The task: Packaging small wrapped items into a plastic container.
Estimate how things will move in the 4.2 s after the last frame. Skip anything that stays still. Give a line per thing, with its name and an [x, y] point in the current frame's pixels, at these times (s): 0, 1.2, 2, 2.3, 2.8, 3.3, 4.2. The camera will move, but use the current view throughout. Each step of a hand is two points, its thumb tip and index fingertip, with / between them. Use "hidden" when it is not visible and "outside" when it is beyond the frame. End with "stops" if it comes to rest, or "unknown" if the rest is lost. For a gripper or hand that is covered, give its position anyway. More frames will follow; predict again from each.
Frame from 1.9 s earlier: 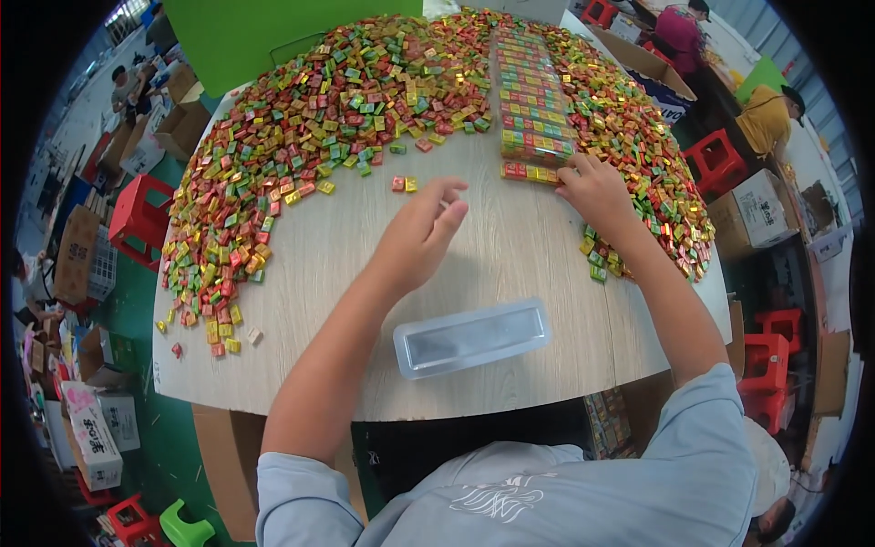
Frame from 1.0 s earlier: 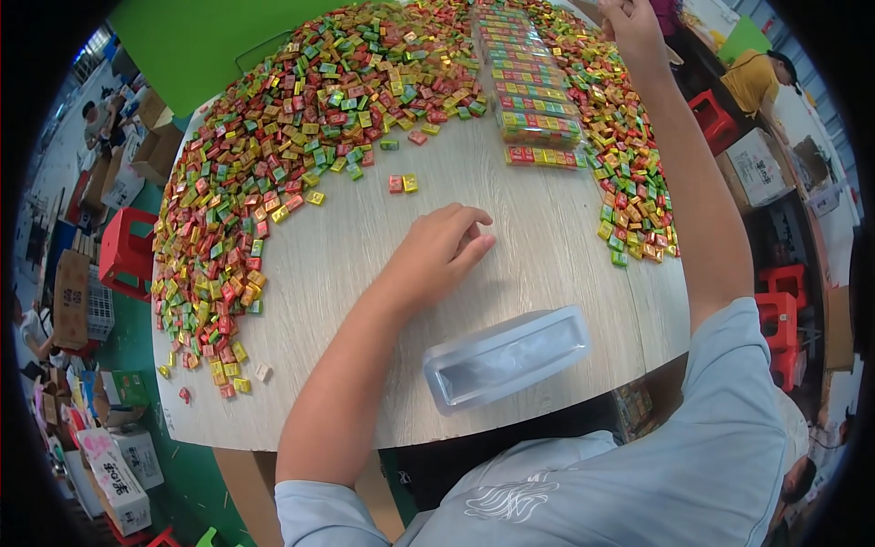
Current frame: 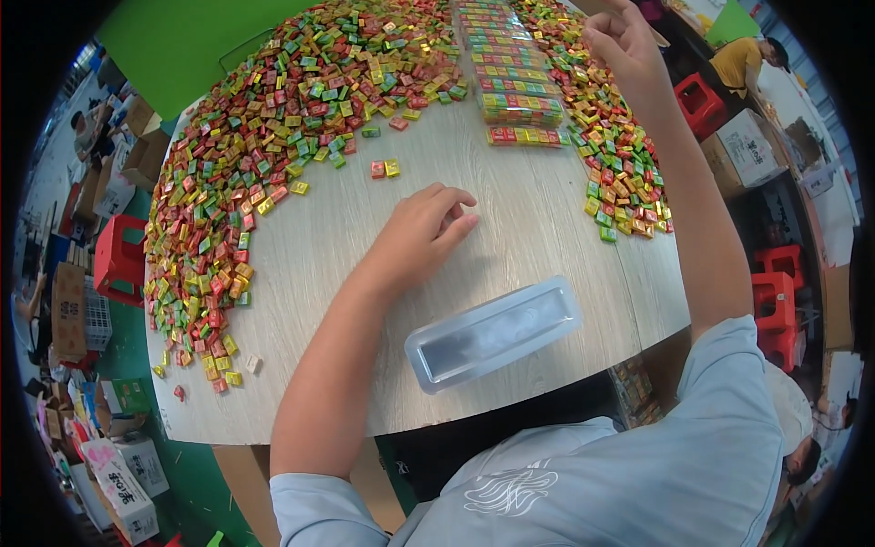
red wrapped candy: [377, 168] [377, 168] [345, 197] [334, 208] stops
yellow wrapped candy: [392, 168] [392, 168] [358, 194] [346, 203] stops
green wrapped candy: [370, 131] [370, 131] [374, 136] [367, 171] [365, 184] [358, 195] [358, 195]
left hand: [473, 220]/[467, 208] [443, 197]/[435, 182] [377, 194]/[370, 182] [348, 213]/[348, 199] [349, 222]/[346, 204] [350, 221]/[348, 204] [288, 210]/[276, 195]
right hand: [582, 29]/outside [534, 60]/[532, 24] [391, 150]/[369, 130] [382, 172]/[364, 161] [386, 183]/[377, 175] [377, 199]/[370, 187] [375, 196]/[370, 187]

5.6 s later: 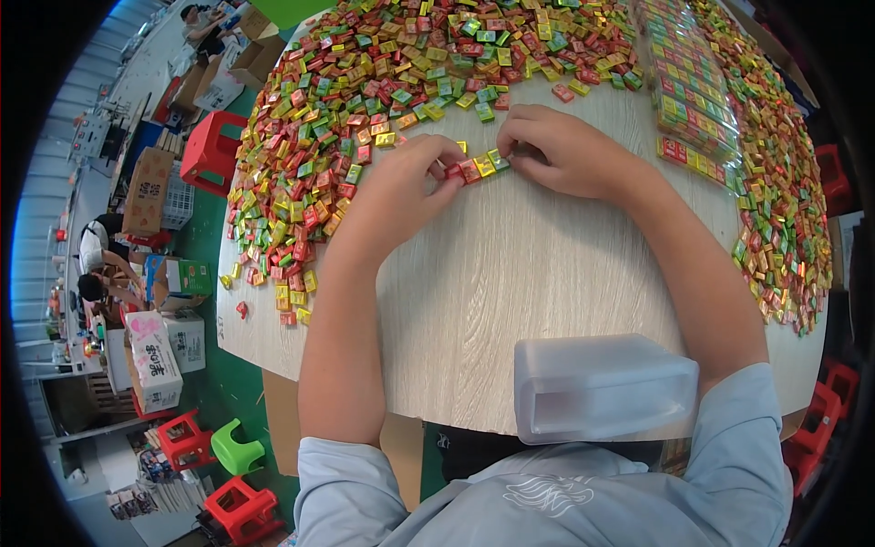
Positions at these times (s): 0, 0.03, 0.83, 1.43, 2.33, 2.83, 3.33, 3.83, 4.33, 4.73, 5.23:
clear plastic candy tray: [608, 401] [608, 401] [608, 401] [608, 401] [608, 401] [608, 401] [608, 401] [608, 401] [593, 373] [603, 373] [695, 253]
red wrapped candy: [470, 171] [470, 171] [470, 171] [470, 171] [474, 170] [475, 168] [478, 166] [615, 369] [602, 366] [608, 364] [701, 253]
yellow wrapped candy: [484, 165] [484, 165] [484, 165] [484, 165] [486, 163] [490, 165] [493, 165] [636, 374] [625, 368] [631, 367] [718, 257]
red wrapped candy: [455, 172] [456, 172] [455, 174] [455, 174] [460, 176] [461, 171] [465, 171] [590, 367] [577, 362] [583, 358] [682, 244]
yellow wrapped candy: [462, 146] [462, 146] [462, 146] [474, 136] [516, 152] [520, 157] hidden hidden hidden hidden hidden
orange wrapped candy: hidden hidden [409, 163] [425, 168] [441, 177] [445, 175] [452, 177] [483, 226] [525, 297] [562, 367] [663, 240]
left hand: [456, 183]/[454, 161] [452, 178]/[449, 156] [410, 166]/[407, 156] [420, 173]/[425, 163] [451, 193]/[440, 160] [460, 188]/[449, 167] [482, 182]/[471, 159] [586, 385]/[605, 351] [558, 389]/[564, 356] [556, 381]/[559, 340] [562, 395]/[542, 323]
right hand: [518, 158]/[511, 150] [519, 158]/[511, 150] [510, 159]/[503, 148] [491, 143]/[489, 133] [512, 169]/[491, 138] [507, 174]/[493, 148] [506, 175]/[491, 147] [639, 397]/[646, 350] [635, 398]/[650, 364] [634, 397]/[654, 364] [722, 283]/[735, 260]

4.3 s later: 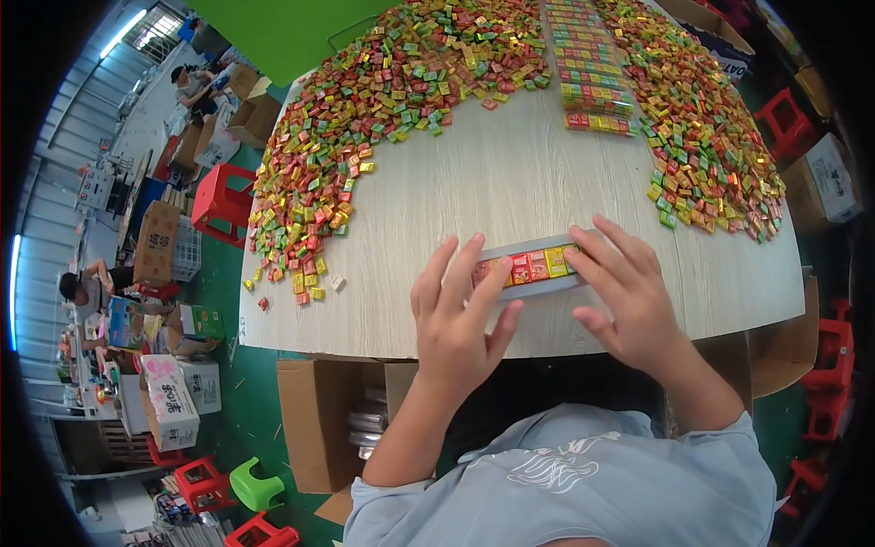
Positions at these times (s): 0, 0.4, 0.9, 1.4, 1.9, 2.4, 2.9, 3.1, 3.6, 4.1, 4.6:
clear plastic candy tray: [528, 267] [536, 265] [589, 172] [596, 122] stops
red wrapped candy: [537, 265] [540, 260] [597, 172] hidden hidden hidden hidden hidden hidden hidden hidden
yellow wrapped candy: [555, 261] [558, 257] [612, 170] hidden hidden hidden hidden hidden hidden hidden hidden
red wrapped candy: [520, 269] [522, 264] [581, 172] hidden hidden hidden hidden hidden hidden hidden hidden
orange wrapped candy: [472, 233] [504, 268] [565, 173] hidden hidden hidden hidden hidden hidden hidden hidden
yellow wrapped candy: hidden hidden hidden hidden hidden [482, 181] [508, 195] [500, 196] [498, 206] [508, 205] [506, 213]
red wrapped candy: hidden hidden hidden hidden hidden [483, 194] [477, 193] [484, 197] [484, 207] [495, 203] [494, 215]
green wrapped candy: hidden hidden hidden hidden hidden [466, 188] [461, 198] [460, 201] [472, 210] [481, 204] [481, 218]
yellow wrapped candy: hidden hidden hidden hidden hidden [450, 187] [450, 186] [450, 186] [459, 195] [468, 204] [470, 221]
left hand: [512, 296]/[502, 258] [508, 289]/[495, 246] [514, 298]/[476, 232] [456, 146]/[432, 114] [485, 191]/[474, 146] [450, 211]/[453, 171] [463, 219]/[469, 191] [449, 219]/[457, 202] [454, 207]/[457, 191] [467, 239]/[468, 209] [463, 251]/[467, 226]
right hand: [580, 294]/[572, 251] [572, 283]/[578, 253] [622, 188]/[628, 168] [626, 135]/[632, 127] [621, 137]/[622, 121] [504, 193]/[493, 177] [508, 207]/[507, 191] [493, 210]/[484, 188] [492, 222]/[475, 199] [498, 218]/[486, 195] [507, 235]/[484, 206]

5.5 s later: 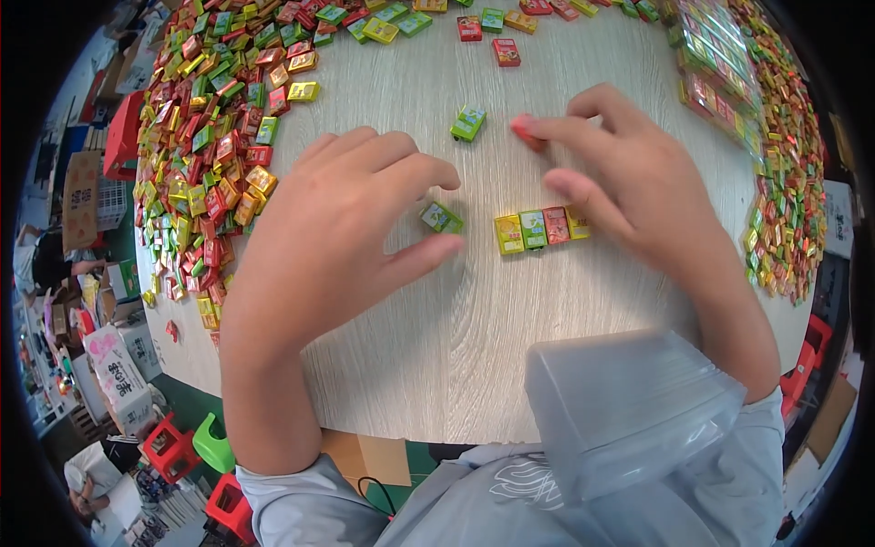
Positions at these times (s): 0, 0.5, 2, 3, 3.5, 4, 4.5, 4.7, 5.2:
clear plastic candy tray: [648, 429] [648, 429] [648, 429] [645, 421] [647, 412] [656, 424] [652, 410] stops
yellow wrapped candy: [577, 222] [577, 222] [561, 222] [678, 416] [672, 406] [684, 418] [678, 406] stops
red wrapped candy: [555, 226] [555, 226] [538, 218] [652, 408] [643, 403] [657, 413] [650, 399] [649, 401] [647, 394]
green wrapped candy: [533, 228] [533, 228] [519, 220] [632, 420] [624, 416] [636, 428] [629, 413] [630, 414] [626, 405]
yellow wrapped candy: [509, 234] [509, 234] [497, 227] [606, 421] [599, 419] [609, 434] [600, 419] [600, 419] [599, 408]
dark red wrapped candy: [528, 131] [591, 208] hidden [683, 391] [674, 377] [687, 386] [684, 377] stops
green wrapped candy: [468, 124] [468, 124] hidden hidden hidden [706, 385] [704, 373] stops
green wrapped candy: [442, 217] [470, 240] hidden hidden hidden [570, 430] [565, 417] [563, 412] [560, 402]
left hand: [434, 235]/[446, 190] [456, 260]/[489, 204] [516, 237]/[514, 197] [580, 418]/[604, 410] [585, 409]/[591, 402] [593, 408]/[586, 417] [580, 411]/[571, 409] [574, 416]/[547, 396] [585, 391]/[573, 338]
right hand: [561, 184]/[543, 134] [613, 195]/[608, 187] [561, 243]/[559, 198] [656, 417]/[696, 389] [658, 405]/[702, 375] [688, 404]/[705, 374] [695, 391]/[702, 350] [689, 402]/[709, 358] [661, 426]/[688, 389]

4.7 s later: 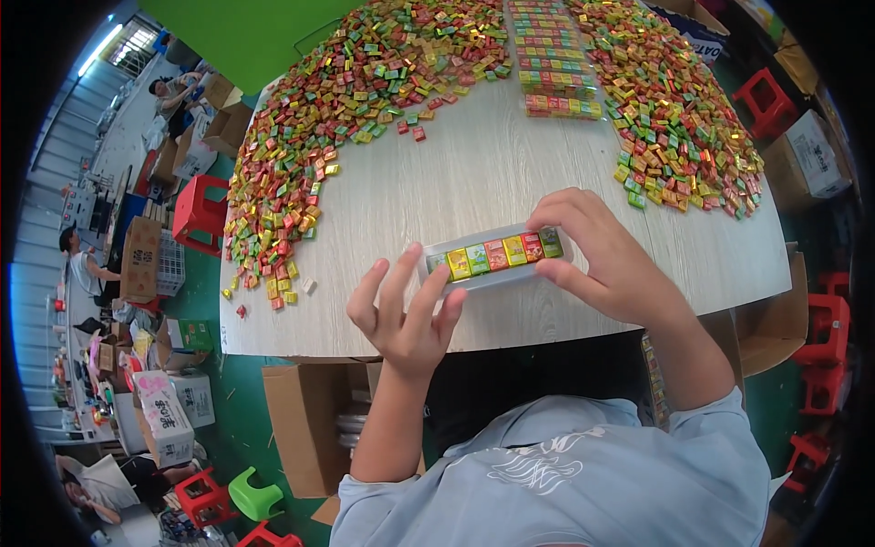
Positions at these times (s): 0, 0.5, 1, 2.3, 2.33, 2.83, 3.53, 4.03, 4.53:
clear plastic candy tray: [494, 256] [495, 255] [501, 233] [564, 102] stops
yellow wrapped candy: [514, 250] [513, 251] [532, 223] hidden hidden hidden hidden hidden hidden
red wrapped candy: [495, 254] [495, 253] [514, 229] hidden hidden hidden hidden hidden hidden
green wrapped candy: [477, 258] [476, 256] [495, 235] hidden hidden hidden hidden hidden hidden
yellow wrapped candy: [458, 264] [458, 260] [473, 239] hidden hidden hidden hidden hidden hidden
green wrapped candy: [437, 265] [439, 265] [453, 245] hidden hidden hidden hidden hidden hidden
left hand: [461, 285]/[437, 269] [483, 287]/[434, 228] [484, 291]/[403, 223] [486, 193]/[489, 173] [488, 195]/[491, 177] [480, 197]/[481, 187] stops
right hand: [546, 260]/[538, 223] [528, 281]/[529, 246] [549, 238]/[545, 218] [542, 189]/[539, 175] [541, 189]/[538, 175] [535, 228]/[536, 212] stops

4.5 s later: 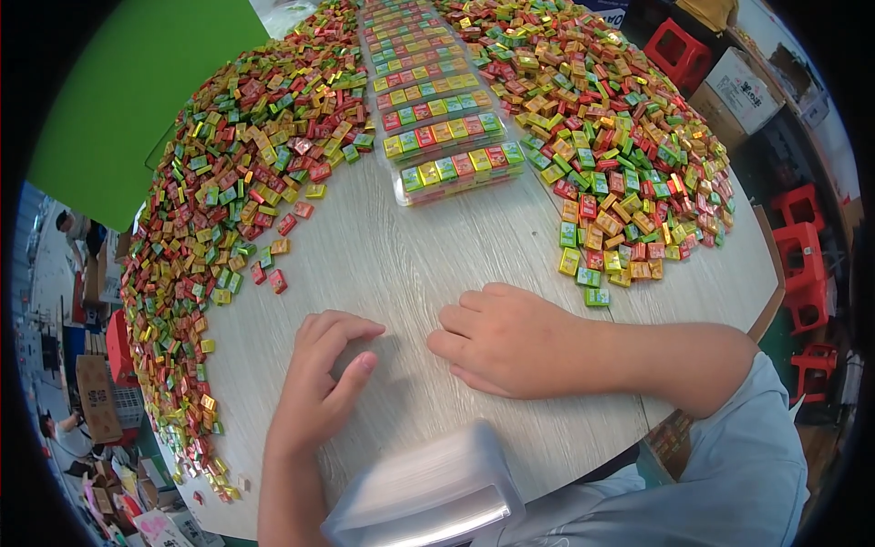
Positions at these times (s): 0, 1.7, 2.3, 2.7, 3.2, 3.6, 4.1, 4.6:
red wrapped candy: [276, 280] [276, 280] [285, 272] [291, 267] [295, 273] [293, 281] [280, 284] [279, 288]
left hand: [373, 362]/[376, 334] [374, 361]/[376, 335] [309, 295]/[283, 263] [310, 292]/[272, 261] [313, 294]/[283, 271] [297, 295]/[287, 278] [281, 299]/[274, 280] [280, 296]/[253, 265]
right hand: [462, 372]/[450, 349] [456, 375]/[446, 353] [463, 352]/[453, 331] [313, 252]/[295, 241] [293, 243]/[281, 231] [303, 244]/[293, 236] [304, 271]/[292, 268] [293, 293]/[270, 276]

